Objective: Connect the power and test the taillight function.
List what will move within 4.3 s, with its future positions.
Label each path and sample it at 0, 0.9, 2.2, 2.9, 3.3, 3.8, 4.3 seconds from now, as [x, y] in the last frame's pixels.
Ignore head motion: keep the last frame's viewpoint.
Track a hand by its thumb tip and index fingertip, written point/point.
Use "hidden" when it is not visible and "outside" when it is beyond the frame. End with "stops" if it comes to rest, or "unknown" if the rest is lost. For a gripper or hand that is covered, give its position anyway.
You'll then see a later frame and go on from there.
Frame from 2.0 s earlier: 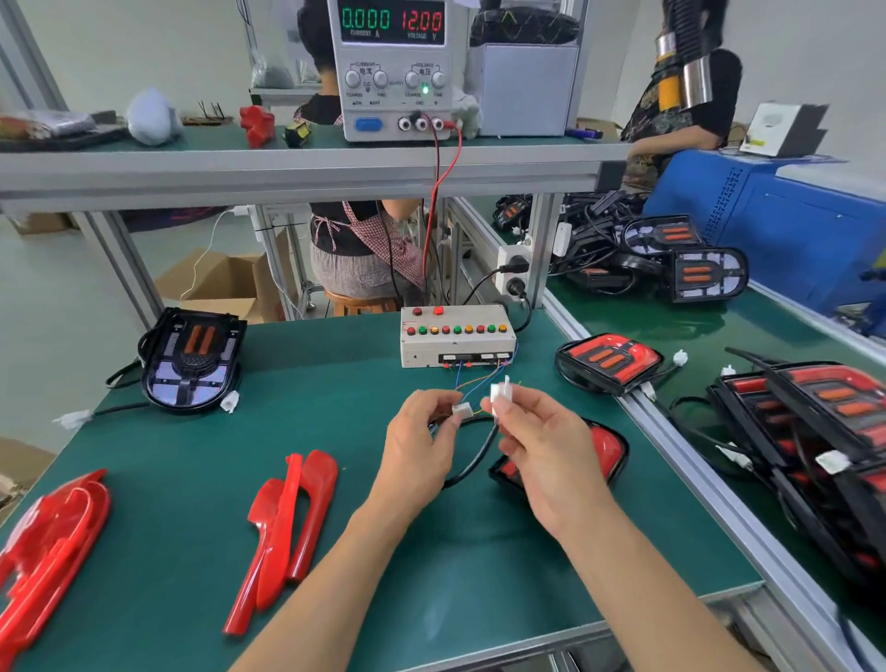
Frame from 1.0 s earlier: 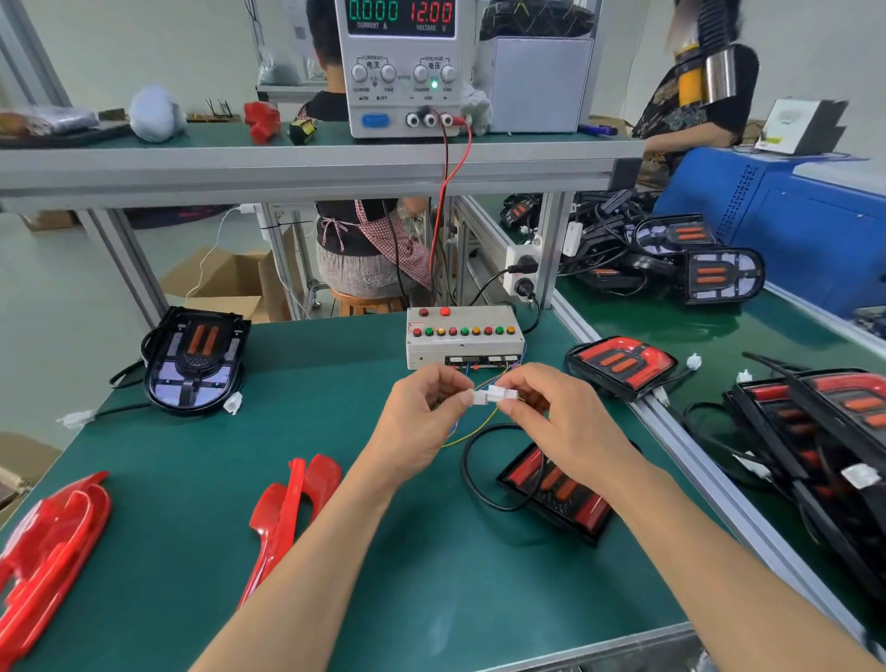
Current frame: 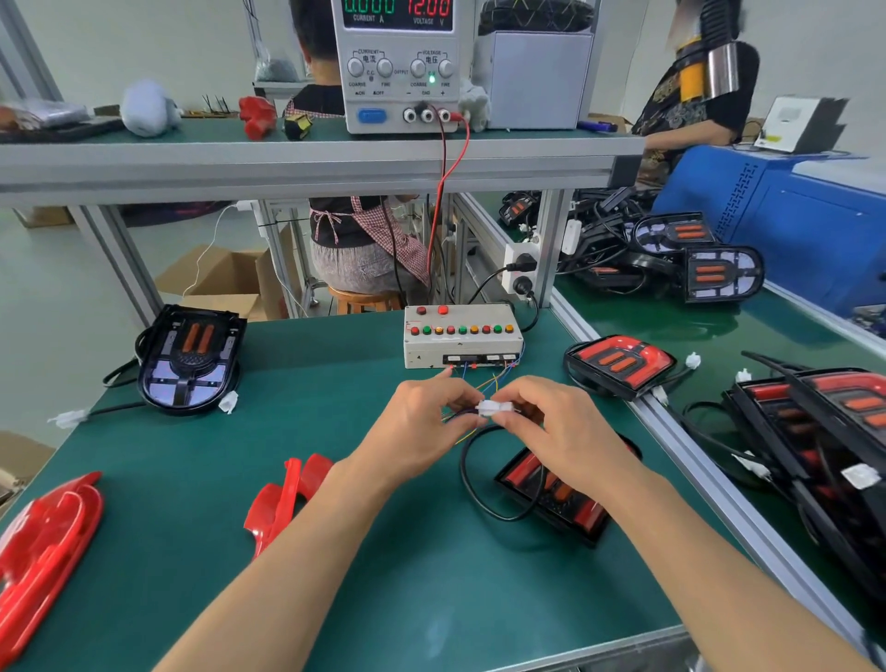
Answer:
red and black taillight with cable: [563, 486] [565, 485] [537, 393] [523, 389] stops
colored test wires with white connector: [479, 395] [482, 394] [469, 392] [451, 409] stops
left hand: [477, 415]/[478, 405] [479, 420]/[474, 411] [466, 440]/[473, 444] [429, 352]/[428, 333] [426, 356]/[428, 333] [435, 363]/[444, 319] [431, 368]/[440, 323]
right hand: [496, 415]/[493, 411] [496, 413]/[488, 397] [557, 427]/[547, 407] [545, 426]/[540, 400] stops

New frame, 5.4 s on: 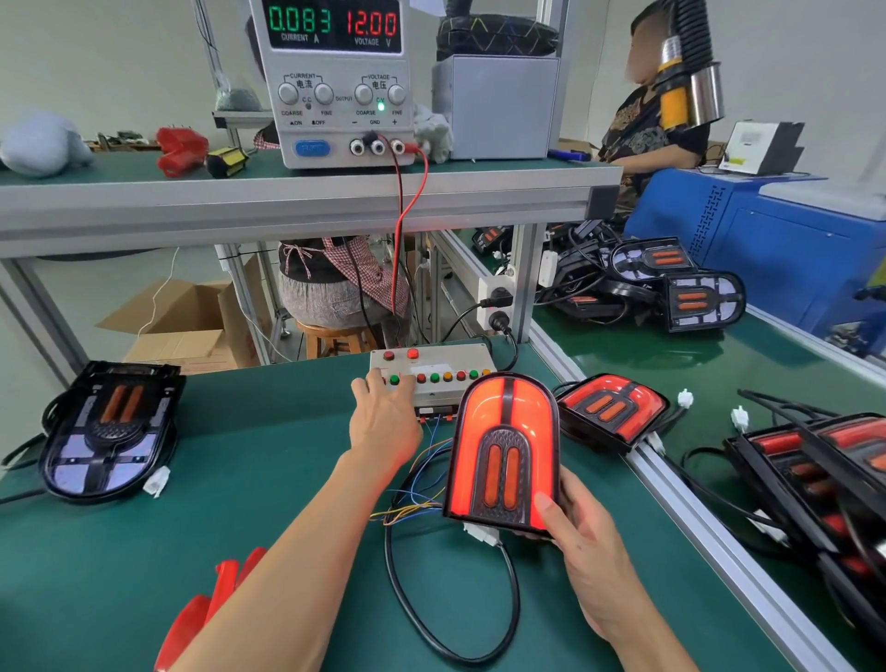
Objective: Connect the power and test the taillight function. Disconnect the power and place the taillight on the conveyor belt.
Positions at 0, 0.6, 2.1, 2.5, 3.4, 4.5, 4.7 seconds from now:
red and black taillight with cable: [504, 454] [508, 453] [514, 449] [526, 451] [516, 516] stops
colored test wires with white connector: [413, 499] [413, 499] [413, 499] [446, 484] [429, 504] [432, 476] [419, 476]
left hand: [401, 414]/[406, 371] [430, 408]/[441, 371] [449, 404]/[462, 368] [459, 507]/[463, 482] [460, 552]/[464, 526] [431, 492]/[423, 478] [396, 483]/[402, 458]
right hand: [530, 495]/[522, 458] [539, 492]/[527, 461] [548, 486]/[532, 459] [558, 482]/[542, 469] [493, 540]/[518, 519] [514, 565]/[550, 588] [628, 567]/[641, 585]

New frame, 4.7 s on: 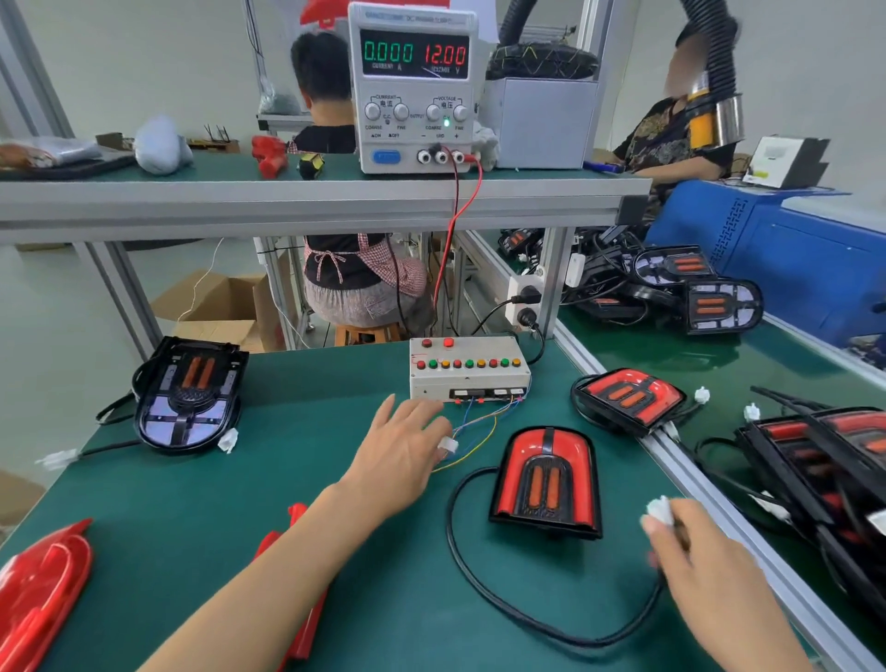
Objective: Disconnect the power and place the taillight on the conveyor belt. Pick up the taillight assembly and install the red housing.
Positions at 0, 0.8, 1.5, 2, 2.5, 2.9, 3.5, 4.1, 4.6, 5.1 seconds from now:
red and black taillight with cable: [547, 481] [548, 481] [715, 450] outside outside outside outside outside hidden hidden
colored test wires with white connector: [468, 435] [471, 443] [547, 483] [547, 483] [547, 483] [547, 483] [547, 483] [503, 463] [368, 480] [368, 480]
left hand: [440, 448]/[445, 427] [480, 490]/[468, 514] [586, 567]/[559, 581] [676, 526]/[671, 539] outside/[826, 639] [863, 670]/[849, 636] outside/[880, 663] [481, 482]/[490, 504] [186, 433]/[147, 444] [160, 444]/[169, 459]
right hand: [644, 523]/[656, 538] [554, 472]/[562, 475] [738, 438]/[731, 420] outside outside outside outside [520, 474]/[520, 458] [516, 472]/[528, 478] [515, 472]/[522, 495]

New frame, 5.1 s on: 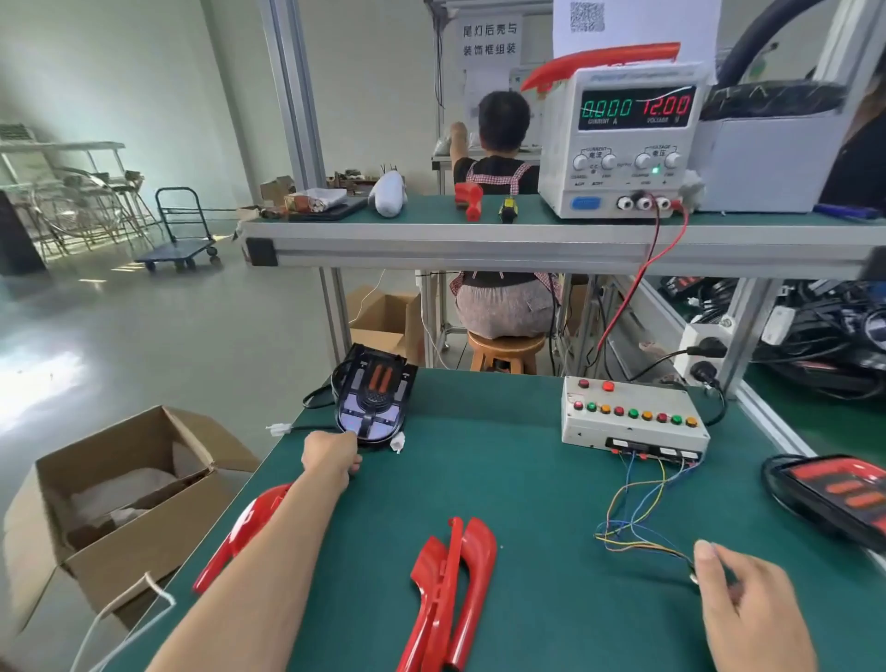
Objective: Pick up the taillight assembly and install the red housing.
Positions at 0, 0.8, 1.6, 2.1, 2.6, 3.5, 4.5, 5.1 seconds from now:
black taillight assembly with cable: [375, 394] [417, 433] [541, 516] [574, 501] [634, 498] [731, 637] [635, 627] [640, 639]
curved red housing piece: [475, 585] [475, 585] [475, 585] [475, 585] [475, 585] [475, 585] [486, 584] [563, 537]
left hand: [348, 434]/[353, 448] [350, 415]/[354, 414] [430, 422]/[450, 418] [468, 441]/[433, 400] [450, 380]/[460, 395] [636, 526]/[652, 539] [504, 573]/[471, 567] [569, 528]/[546, 576]
right hand: [696, 550]/[699, 578] [693, 555]/[703, 544] [562, 467]/[555, 494] [610, 450]/[575, 461] [696, 451]/[624, 454] [774, 601]/[708, 584] [664, 574]/[647, 621] [678, 576]/[670, 588]

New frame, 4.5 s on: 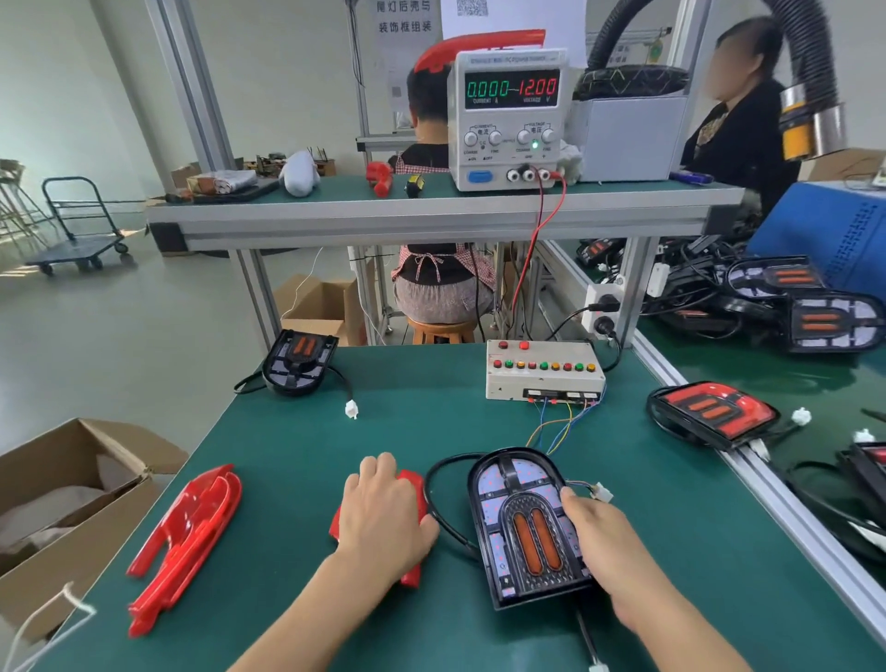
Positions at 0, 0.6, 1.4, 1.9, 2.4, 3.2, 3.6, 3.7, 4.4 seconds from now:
black taillight assembly with cable: [530, 528] [526, 530] [548, 536] [537, 535] [540, 534] [516, 519] stops
curved red housing piece: [413, 520] [466, 463] [539, 476] [554, 505] [561, 512] [541, 488] [535, 489] [533, 488] [542, 491]
left hand: [430, 510]/[401, 510] [476, 458]/[456, 498] [560, 493]/[535, 495] [518, 434]/[497, 461] [542, 455]/[501, 479] [510, 439]/[490, 440] [502, 424]/[489, 444] [506, 423]/[490, 446] [535, 453]/[514, 451]
right hand: [560, 488]/[550, 529] [565, 484]/[561, 496] [534, 461]/[542, 469] [541, 478]/[561, 494] [544, 485]/[560, 499] [560, 543]/[546, 532] [560, 551]/[550, 536] [559, 553]/[550, 536] [566, 569]/[556, 543]

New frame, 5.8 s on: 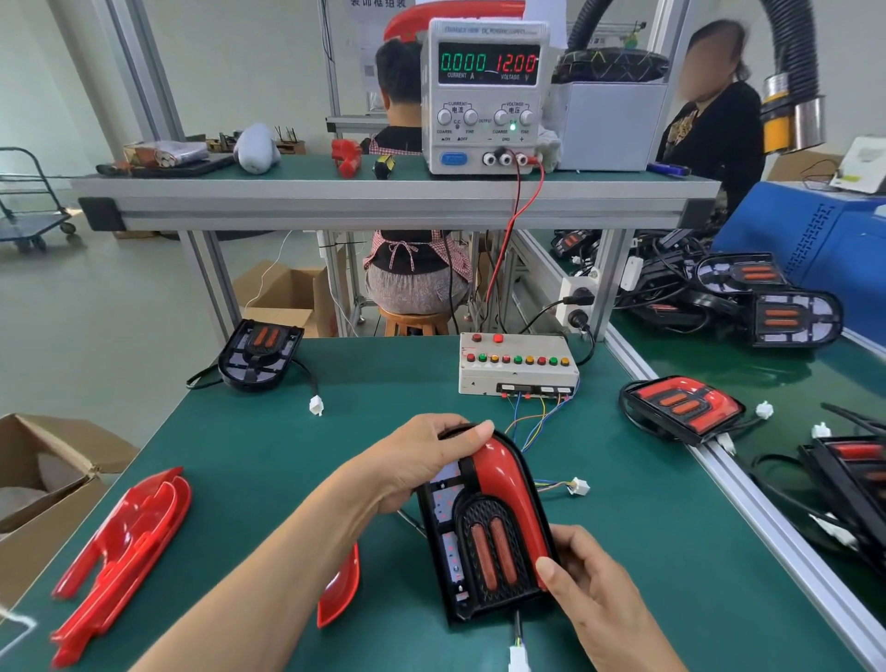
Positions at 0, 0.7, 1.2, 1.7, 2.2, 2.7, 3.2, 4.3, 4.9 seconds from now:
black taillight assembly with cable: [486, 524] [482, 527] [487, 533] [490, 524] [487, 525] [485, 527] [488, 528] [495, 489] [501, 499]
curved red housing piece: [515, 493] [508, 495] [510, 496] [513, 497] [508, 495] [508, 498] [509, 492] [509, 448] [516, 458]
curved red housing piece: [125, 568] [125, 568] [125, 568] [126, 529] [116, 549] [331, 501] [444, 524] [456, 505] [464, 511]
left hand: [498, 432]/[489, 450] [480, 466]/[480, 450] [459, 428]/[458, 434] [179, 522]/[171, 526] [154, 545]/[123, 548] [346, 488]/[340, 475] [452, 504]/[437, 493] [481, 502]/[462, 483] [463, 496]/[471, 486]
right hand: [537, 568]/[529, 543] [530, 573]/[526, 544] [531, 566]/[528, 555] [531, 543]/[532, 567] [529, 544]/[529, 571] [529, 548]/[527, 561] [535, 555]/[528, 552] [537, 561]/[561, 498] [509, 570]/[534, 508]

